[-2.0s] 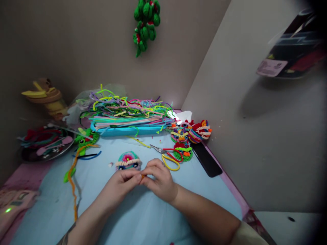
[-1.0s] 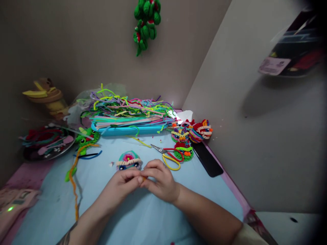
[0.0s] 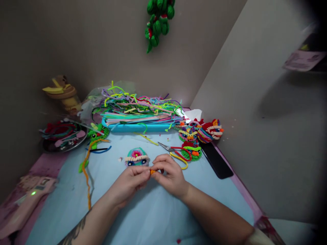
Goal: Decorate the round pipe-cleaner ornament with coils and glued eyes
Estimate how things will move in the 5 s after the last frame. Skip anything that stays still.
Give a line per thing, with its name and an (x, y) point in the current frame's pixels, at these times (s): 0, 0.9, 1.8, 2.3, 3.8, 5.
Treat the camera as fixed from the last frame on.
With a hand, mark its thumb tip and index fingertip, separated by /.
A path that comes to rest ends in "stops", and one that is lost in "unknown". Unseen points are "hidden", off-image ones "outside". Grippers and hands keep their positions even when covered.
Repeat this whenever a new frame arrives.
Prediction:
small orange pipe-cleaner coil: (152, 172) (153, 176) (149, 164) (146, 167) (136, 168) (138, 168)
left hand: (152, 171)/(155, 178) (154, 174)/(154, 183) (123, 159)/(129, 146) (120, 161)/(127, 149) (124, 164)/(134, 154) (123, 164)/(133, 156)
right hand: (152, 173)/(151, 171) (151, 180)/(148, 172) (151, 166)/(147, 163) (147, 167)/(145, 166) (139, 169)/(136, 170) (139, 169)/(139, 169)

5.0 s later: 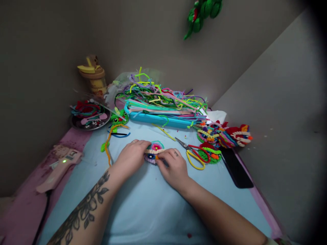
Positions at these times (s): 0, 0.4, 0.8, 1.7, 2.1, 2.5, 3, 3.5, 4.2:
right hand: (158, 159)/(157, 159) (160, 160)/(156, 161) (160, 160)/(156, 160) (158, 159)/(156, 158) (160, 160)/(158, 155) (157, 160)/(156, 149) (156, 157)/(155, 152) (157, 159)/(155, 149) (168, 155)/(166, 154)

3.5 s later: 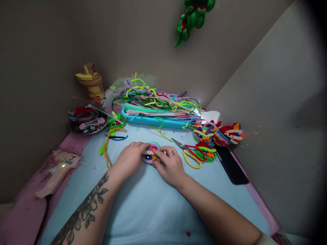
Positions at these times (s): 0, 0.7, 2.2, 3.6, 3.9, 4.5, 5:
long orange pipe cleaner: (105, 150) (105, 150) (147, 147) (160, 153) stops
left hand: (142, 152)/(151, 145) (137, 149)/(146, 144) (140, 153)/(140, 152) (156, 154)/(161, 154) (157, 155)/(162, 155) (159, 154)/(163, 149) (157, 152)/(161, 152)
right hand: (154, 160)/(153, 151) (165, 156)/(163, 155) (165, 152)/(161, 150) (166, 158)/(163, 159) (167, 157)/(165, 152) (165, 153)/(165, 150) (165, 154)/(159, 153)

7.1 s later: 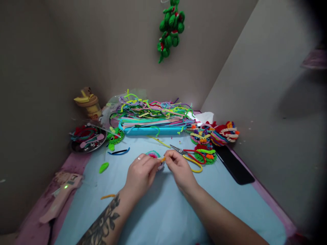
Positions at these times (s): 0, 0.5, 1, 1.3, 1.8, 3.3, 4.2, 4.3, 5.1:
right hand: (165, 156)/(165, 160) (165, 160)/(161, 162) (164, 158)/(163, 160) (167, 158)/(164, 151) (165, 156)/(166, 159) (163, 158)/(164, 160) (162, 165)/(162, 167) (161, 165)/(162, 168) (163, 165)/(160, 168)

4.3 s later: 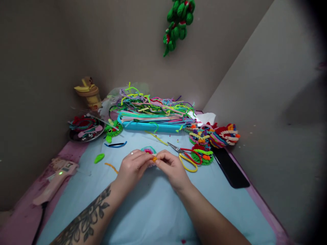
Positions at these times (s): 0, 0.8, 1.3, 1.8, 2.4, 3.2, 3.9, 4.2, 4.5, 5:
long orange pipe cleaner: (154, 159) (154, 160) (154, 160) (158, 158) (155, 156) (156, 155) (153, 157) (154, 157) (156, 157) (141, 182)
left hand: (152, 160)/(156, 158) (151, 160)/(156, 159) (152, 160)/(156, 158) (155, 162)/(158, 162) (152, 158)/(154, 158) (152, 158)/(155, 159) (153, 156)/(152, 161) (154, 158)/(155, 159) (156, 160)/(157, 163) (154, 155)/(151, 164)
right hand: (155, 160)/(156, 163) (157, 161)/(153, 163) (157, 160)/(155, 162) (160, 154)/(161, 159) (158, 156)/(157, 156) (157, 156)/(159, 159) (156, 159)/(154, 160) (156, 158)/(156, 161) (160, 158)/(156, 161) (157, 162)/(152, 158)

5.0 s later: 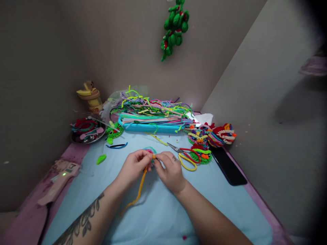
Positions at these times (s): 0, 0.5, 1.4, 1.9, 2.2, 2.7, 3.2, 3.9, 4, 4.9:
long orange pipe cleaner: (143, 180) (154, 157) (154, 161) (153, 163) (153, 160) (154, 160) stops
left hand: (154, 154)/(152, 163) (154, 157)/(155, 159) (157, 161)/(152, 164) (155, 164)/(150, 167) (154, 161)/(152, 161) stops
right hand: (158, 161)/(152, 158) (157, 157)/(157, 161) (156, 162)/(157, 164) (155, 163)/(156, 165) (155, 160)/(152, 159) (155, 161)/(152, 159) (155, 161)/(152, 157) (157, 160)/(152, 160) (157, 159)/(152, 159) (158, 160)/(156, 161)

